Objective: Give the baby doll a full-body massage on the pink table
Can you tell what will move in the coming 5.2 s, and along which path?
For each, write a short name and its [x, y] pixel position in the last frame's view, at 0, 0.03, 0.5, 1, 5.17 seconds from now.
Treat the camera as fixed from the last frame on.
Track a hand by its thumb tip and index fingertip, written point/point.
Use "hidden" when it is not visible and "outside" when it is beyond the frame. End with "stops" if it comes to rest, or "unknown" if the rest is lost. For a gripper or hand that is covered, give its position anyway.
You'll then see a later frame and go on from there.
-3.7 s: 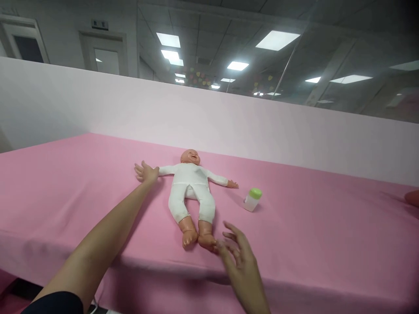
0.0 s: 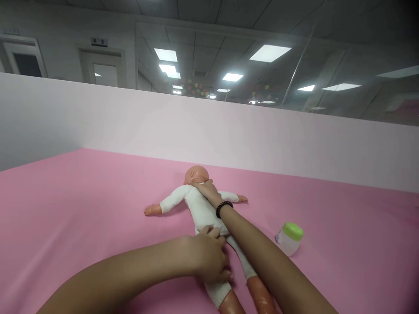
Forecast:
left hand: [238, 286]/[223, 273] [236, 286]/[223, 272] [216, 245]/[215, 243] [192, 190]/[195, 190] [195, 194]/[195, 196]

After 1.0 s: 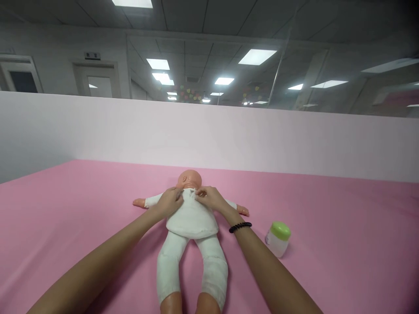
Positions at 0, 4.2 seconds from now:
right hand: [198, 197]/[194, 196] [201, 208]/[200, 208]

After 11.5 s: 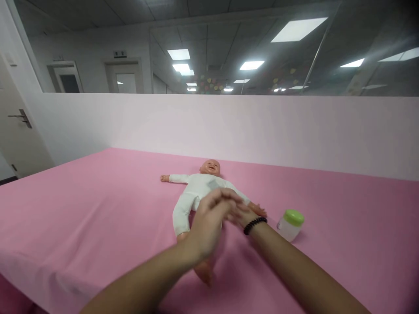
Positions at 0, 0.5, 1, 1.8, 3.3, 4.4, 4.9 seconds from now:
left hand: [235, 200]/[241, 203] [202, 156]/[193, 152] [208, 161]/[206, 159] unknown

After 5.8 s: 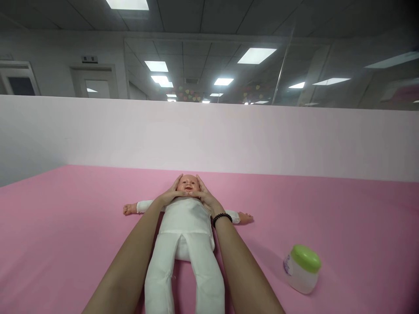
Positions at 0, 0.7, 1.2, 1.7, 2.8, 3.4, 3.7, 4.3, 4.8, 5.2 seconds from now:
small bottle with green cap: [302, 269] [302, 269] [302, 269] [302, 269] [302, 269] [302, 269] [303, 270] [261, 270] [302, 263] [302, 263]
left hand: [188, 193]/[180, 174] [188, 193]/[182, 174] [187, 193]/[182, 175] [188, 193]/[183, 175] [188, 193]/[183, 175] [175, 174]/[174, 170] [208, 192]/[225, 200] [223, 222]/[250, 242] [225, 223]/[238, 228] [186, 171]/[206, 165]
right hand: [196, 182]/[194, 179] [195, 182]/[193, 179] [191, 188]/[196, 176] [190, 192]/[196, 176] [190, 191]/[196, 176] [204, 194]/[209, 183] [277, 236]/[279, 226] [255, 249]/[245, 236] [255, 248]/[254, 217] [179, 198]/[195, 166]

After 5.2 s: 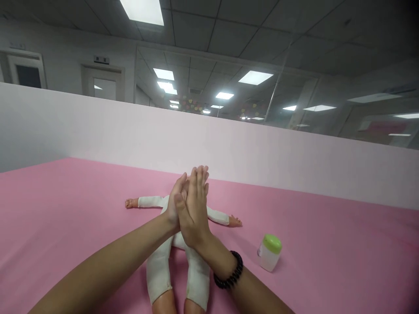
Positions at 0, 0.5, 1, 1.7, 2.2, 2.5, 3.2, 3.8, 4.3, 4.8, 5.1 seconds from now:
left hand: [188, 170]/[204, 168] [182, 217]/[186, 204] [175, 211]/[176, 208] [179, 217]/[187, 210] [179, 218]/[180, 206] [178, 216]/[177, 203] [178, 217]/[172, 202] [178, 217]/[177, 203] [181, 219]/[181, 202] [176, 212]/[178, 202] [148, 206]/[152, 195]
right hand: [182, 190]/[196, 167] [183, 219]/[179, 204] [186, 218]/[188, 208] [188, 220]/[181, 212] [190, 219]/[184, 211] [185, 220]/[189, 205] [189, 219]/[191, 207] [189, 218]/[190, 206] [186, 219]/[188, 202] [193, 215]/[190, 204] [219, 218]/[221, 214]

